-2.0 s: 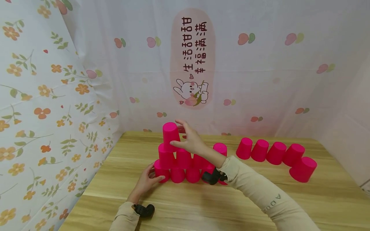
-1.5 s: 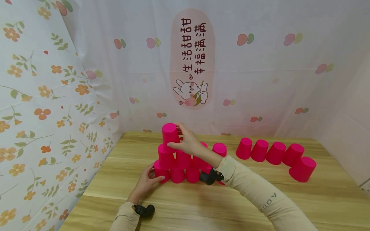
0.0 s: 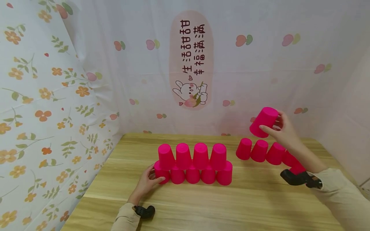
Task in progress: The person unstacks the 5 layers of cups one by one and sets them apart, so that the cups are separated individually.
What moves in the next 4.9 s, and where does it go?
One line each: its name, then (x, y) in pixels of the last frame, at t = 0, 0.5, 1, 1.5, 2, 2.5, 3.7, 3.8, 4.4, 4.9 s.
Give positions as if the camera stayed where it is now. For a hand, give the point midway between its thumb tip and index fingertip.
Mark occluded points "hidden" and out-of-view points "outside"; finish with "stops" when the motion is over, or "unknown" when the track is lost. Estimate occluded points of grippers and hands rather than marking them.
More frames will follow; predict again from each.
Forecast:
pink plastic cup: (264, 123) (288, 153) (282, 167) (284, 169) (285, 168) stops
pink plastic cup: (218, 157) (218, 157) (218, 157) (218, 157) (218, 157) (218, 157) (218, 157) (218, 157) (219, 156) (226, 151)
right hand: (270, 119) (292, 150) (288, 165) (291, 167) (293, 166) (292, 165) (234, 147) (227, 151) (220, 157) (229, 152)

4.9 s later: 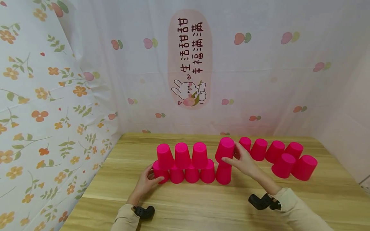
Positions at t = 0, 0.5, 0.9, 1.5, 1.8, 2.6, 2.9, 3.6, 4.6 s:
pink plastic cup: (225, 150) (252, 150) (259, 159) (260, 161) (261, 161) (264, 162) stops
right hand: (227, 151) (254, 150) (263, 158) (265, 162) (267, 163) (271, 155) (267, 139) (213, 144) (202, 152)

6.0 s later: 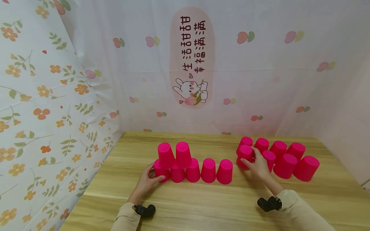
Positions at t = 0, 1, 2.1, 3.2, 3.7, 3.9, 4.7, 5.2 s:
pink plastic cup: (245, 157) (250, 160) stops
pink plastic cup: (183, 155) (183, 155) (183, 155) (183, 155) (183, 155) (183, 154) (188, 150) (212, 145)
right hand: (249, 154) (255, 160) (257, 156) (198, 142) (184, 150) (183, 151) (189, 147) (214, 142)

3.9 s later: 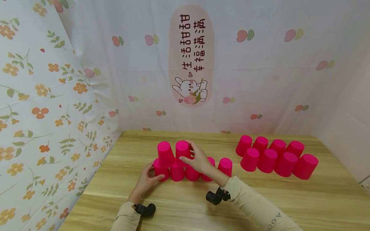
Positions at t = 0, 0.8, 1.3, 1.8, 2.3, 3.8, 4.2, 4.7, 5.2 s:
pink plastic cup: (183, 153) (188, 149) (212, 144) (255, 144) (299, 160) (324, 185) stops
right hand: (183, 150) (189, 146) (213, 141) (260, 141) (303, 156) (332, 183) (330, 181) (339, 171) (319, 148)

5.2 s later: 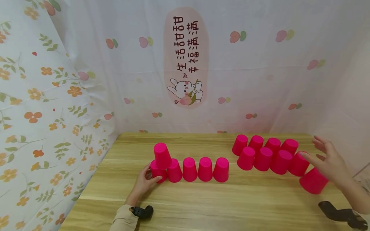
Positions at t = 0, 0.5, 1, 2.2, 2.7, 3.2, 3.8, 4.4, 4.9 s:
pink plastic cup: (162, 156) (162, 156) (162, 156) (162, 155) (164, 150) (185, 141) (242, 142) (295, 166) (299, 178)
right hand: (312, 145) (248, 141) (205, 135) (160, 150) (162, 145) (185, 136) (246, 136) (300, 160) (305, 174)

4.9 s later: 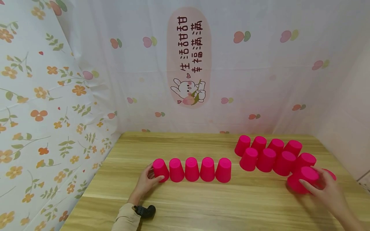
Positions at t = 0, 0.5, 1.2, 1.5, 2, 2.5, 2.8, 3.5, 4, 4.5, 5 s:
pink plastic cup: (223, 170) (223, 170) (223, 170) (223, 170) (223, 170) (223, 170) (223, 170) (223, 170) (223, 170) (227, 170) (255, 175)
right hand: (309, 175) (307, 176) (305, 176) (305, 175) (311, 163) (272, 154) (244, 155) (223, 165) (223, 165) (229, 163) (257, 167)

